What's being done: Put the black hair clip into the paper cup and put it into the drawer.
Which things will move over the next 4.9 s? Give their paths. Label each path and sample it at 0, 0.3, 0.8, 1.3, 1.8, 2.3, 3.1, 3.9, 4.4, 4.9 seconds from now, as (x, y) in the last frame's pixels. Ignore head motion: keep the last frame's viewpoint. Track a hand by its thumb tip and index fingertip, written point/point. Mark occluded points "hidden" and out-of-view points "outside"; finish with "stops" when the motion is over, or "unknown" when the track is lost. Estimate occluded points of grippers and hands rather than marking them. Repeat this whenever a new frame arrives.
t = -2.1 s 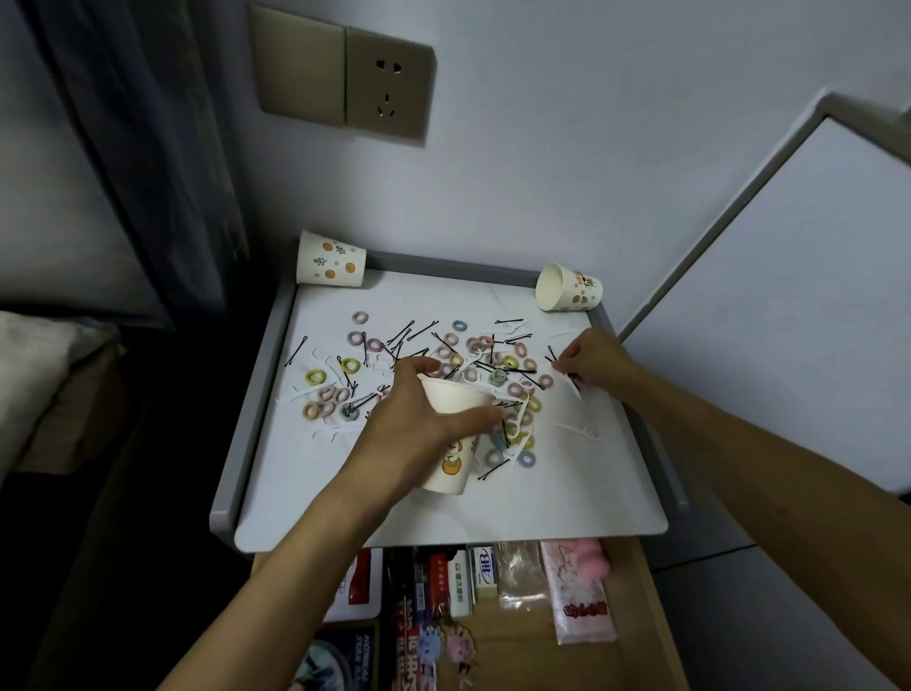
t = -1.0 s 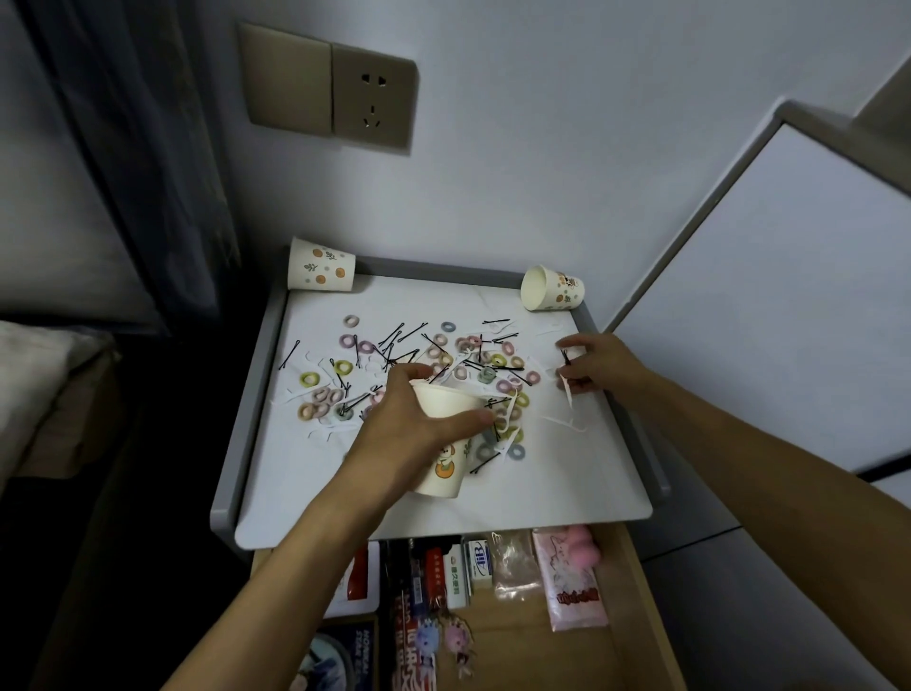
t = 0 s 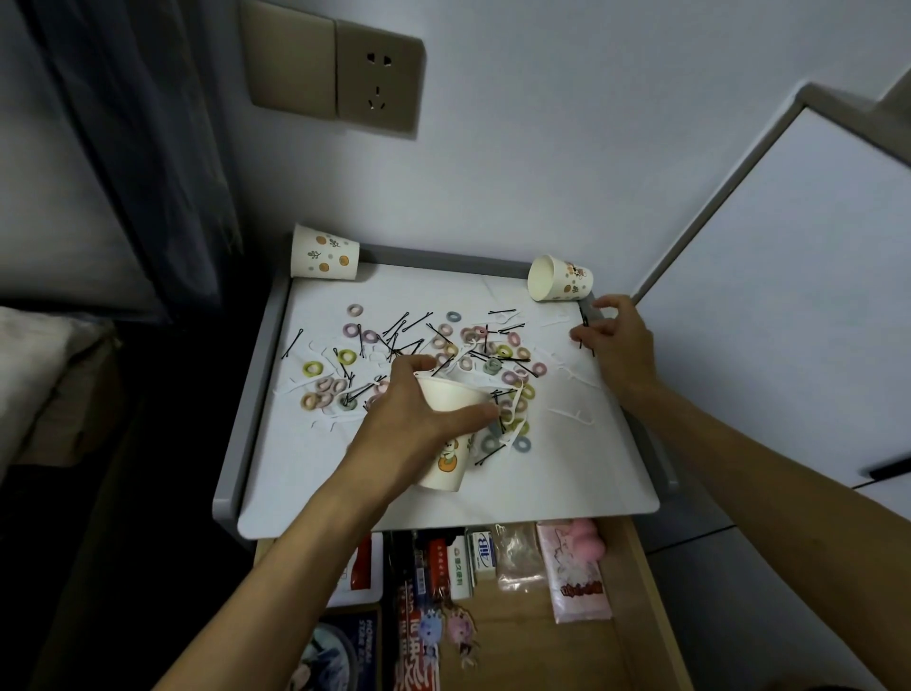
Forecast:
paper cup with orange print: (448, 430) (452, 427) (459, 409) (407, 386) (412, 386) (410, 386) (410, 385) (411, 384) (423, 389) (426, 381)
black hair clip: (585, 331) (516, 329) hidden hidden hidden hidden hidden hidden hidden hidden
black hair clip: (503, 392) (503, 392) (503, 392) (503, 392) (503, 392) (503, 392) (503, 392) (482, 385) (470, 346) hidden
left hand: (501, 408)/(442, 358) (501, 423)/(445, 356) (494, 440)/(451, 334) (461, 396)/(396, 309) (463, 390)/(399, 311) (459, 385)/(394, 311) (459, 383)/(393, 310) (459, 381)/(395, 310) (471, 399)/(411, 319) (474, 404)/(420, 312)
right hand: (577, 329)/(589, 311) (530, 342)/(520, 329) (479, 377)/(467, 361) (485, 455)/(483, 450) (495, 451)/(492, 452) (492, 445)/(497, 450) (530, 358)/(529, 364) (499, 380)/(497, 382) (492, 337)/(481, 332) (495, 387)/(504, 392)

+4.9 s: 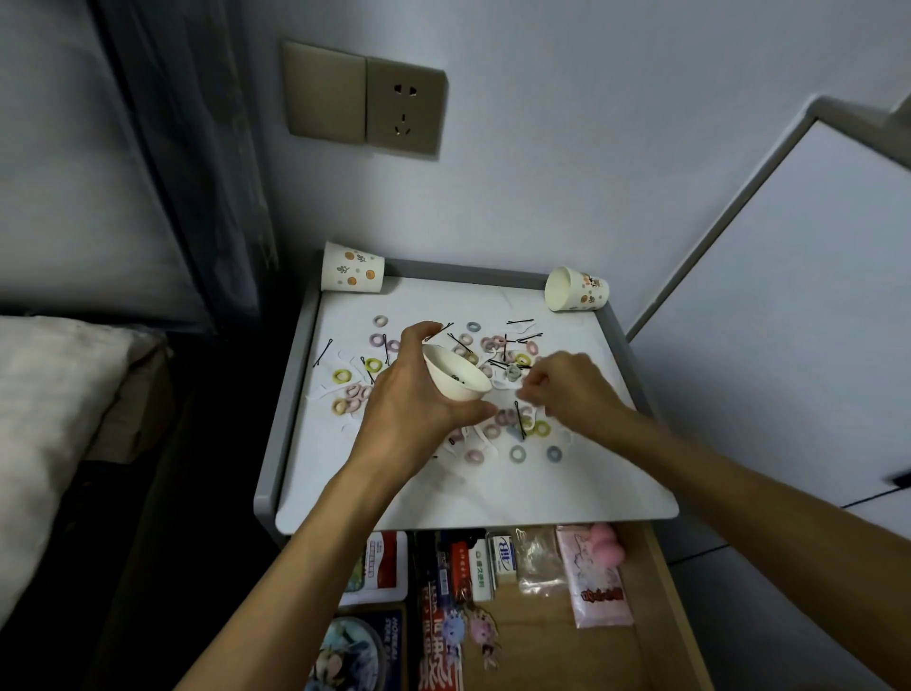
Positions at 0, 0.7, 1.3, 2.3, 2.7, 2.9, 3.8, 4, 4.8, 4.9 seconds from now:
paper cup with orange print: (451, 386) (451, 385) (450, 383) (449, 383) (452, 384) (452, 383) (437, 372) stops
black hair clip: (520, 419) (518, 397) hidden hidden hidden hidden hidden hidden hidden hidden
black hair clip: (531, 367) (531, 367) (531, 367) (531, 356) (548, 354) (498, 342) hidden hidden hidden hidden
black hair clip: (520, 321) (520, 321) (520, 321) (520, 321) (520, 321) (520, 321) (517, 322) (515, 323) (516, 309) (526, 300)
left hand: (496, 408)/(445, 321) (495, 404)/(440, 323) (494, 401)/(440, 322) (493, 399)/(439, 321) (498, 401)/(441, 322) (499, 400)/(442, 322) (485, 391)/(426, 310) (478, 390)/(419, 309) (483, 382)/(426, 308) (483, 381)/(426, 308)
right hand: (515, 394)/(524, 398) (526, 400)/(523, 404) (543, 362)/(540, 358) (555, 364)/(549, 360) (565, 353)/(557, 351) (524, 337)/(512, 334) (522, 318)/(516, 318) (520, 312)/(515, 318) (525, 310)/(524, 313) (530, 307)/(527, 306)

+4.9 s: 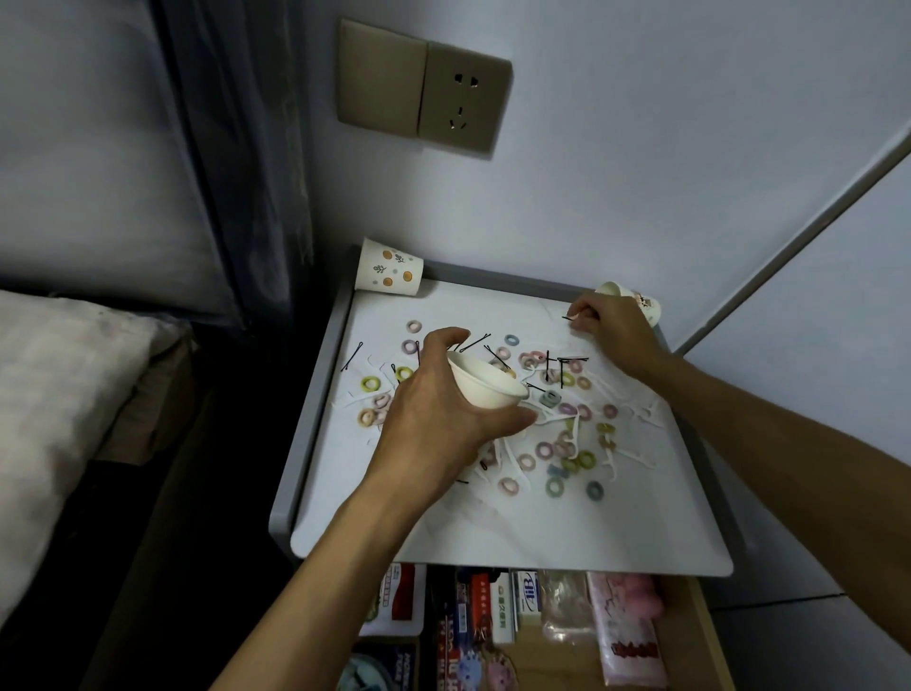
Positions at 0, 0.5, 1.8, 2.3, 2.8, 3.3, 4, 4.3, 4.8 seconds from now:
paper cup with orange print: (483, 392) (490, 397) (491, 394) (502, 404) (491, 399) stops
black hair clip: (574, 358) (563, 358) (576, 340) (504, 371) hidden hidden hidden hidden hidden
left hand: (537, 412)/(475, 322) (545, 414)/(484, 327) (544, 411)/(483, 325) (552, 429)/(493, 335) (541, 428)/(481, 332) stops
right hand: (575, 324)/(572, 322) (566, 360)/(566, 359) (590, 336)/(582, 337) (511, 371)/(495, 365) (579, 374)/(555, 353) (567, 373)/(569, 374) (564, 371)/(567, 371) (566, 365)/(565, 364) (582, 367)/(579, 360)

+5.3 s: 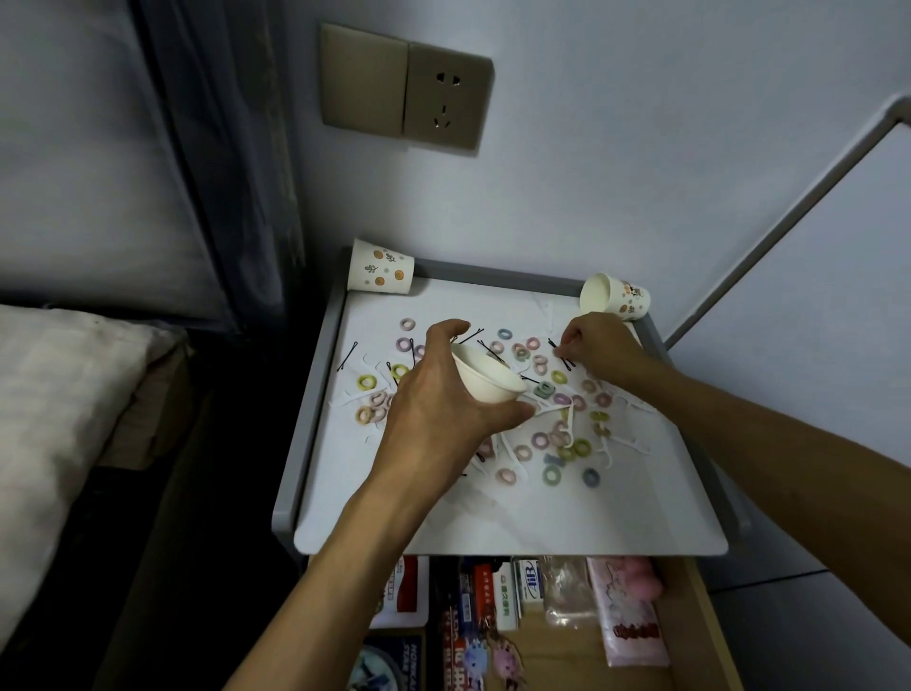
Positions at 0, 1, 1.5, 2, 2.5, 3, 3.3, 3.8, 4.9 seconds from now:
paper cup with orange print: (484, 385) (450, 373) (418, 365) (433, 367) (373, 344) (367, 341) (361, 339) stops
black hair clip: (532, 380) (521, 380) (552, 327) (444, 349) hidden hidden hidden hidden hidden
black hair clip: (491, 352) (491, 352) (491, 352) (487, 347) (484, 343) (474, 322) hidden hidden hidden
black hair clip: hidden hidden (468, 338) (468, 338) (468, 338) (468, 338) (459, 340) (459, 346) (450, 328)
left hand: (535, 409)/(472, 321) (505, 385)/(436, 307) (475, 366)/(405, 293) (486, 384)/(422, 296) (428, 360)/(357, 271) (422, 352)/(349, 267) (417, 349)/(343, 266) stops
right hand: (556, 351)/(564, 350) (532, 381)/(529, 380) (556, 330)/(552, 334) (440, 338)/(426, 332) (477, 344)/(484, 342) (472, 318)/(480, 320) (459, 342)/(463, 335) (468, 343)/(470, 343) (453, 329)/(460, 334)

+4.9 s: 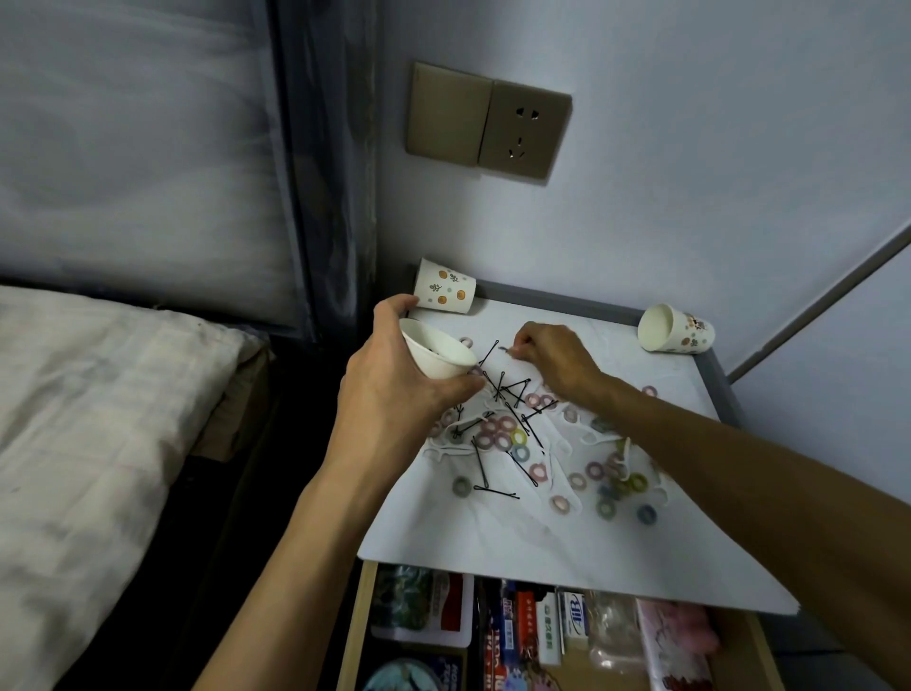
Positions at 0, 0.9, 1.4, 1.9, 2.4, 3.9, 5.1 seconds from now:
black hair clip: (517, 385) (517, 385) (514, 389) (521, 389) (531, 344) hidden hidden
black hair clip: (500, 385) (500, 385) (500, 385) (500, 385) (500, 385) (500, 385) (497, 362)
right hand: (510, 350)/(517, 355) (514, 366)/(500, 352) (514, 394)/(520, 388) (530, 396)/(532, 388) (540, 347)/(539, 352) (518, 358)/(517, 364) (529, 368)/(516, 364)

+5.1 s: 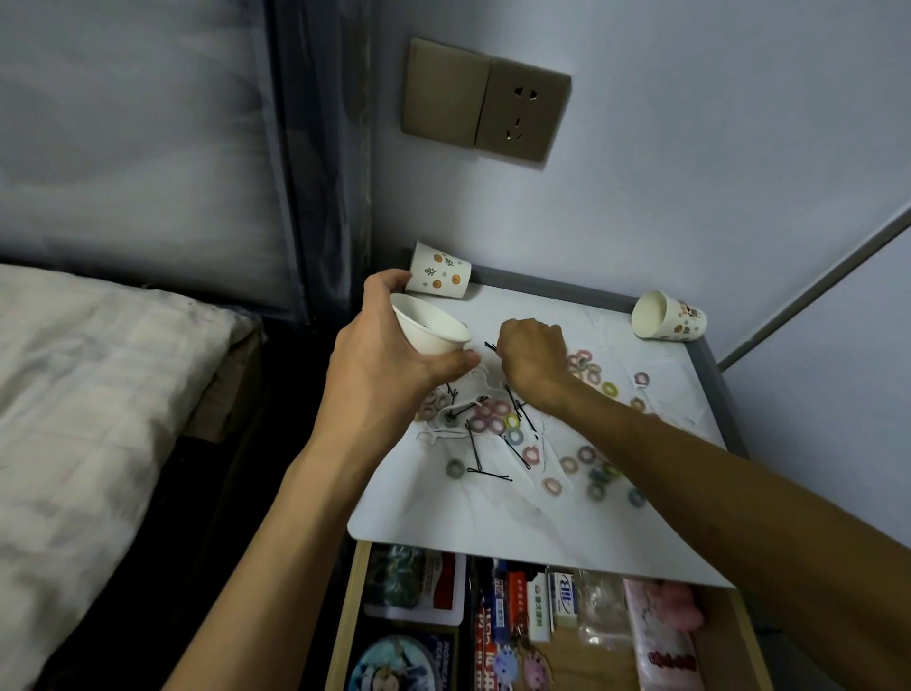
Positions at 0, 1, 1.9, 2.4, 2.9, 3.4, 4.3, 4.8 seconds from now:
paper cup with orange print: (427, 335) (453, 339) (442, 335) (438, 332) (441, 334) stops
left hand: (482, 352)/(417, 267) (505, 365)/(442, 273) (497, 355)/(434, 270) (494, 351)/(426, 266) (497, 351)/(428, 267) stops
right hand: (524, 354)/(511, 349) (477, 306)/(463, 299) (522, 404)/(523, 404) (525, 407)/(536, 420) (532, 414)/(529, 420) (550, 413)/(549, 429) (515, 404)/(513, 403) (532, 414)/(525, 411)

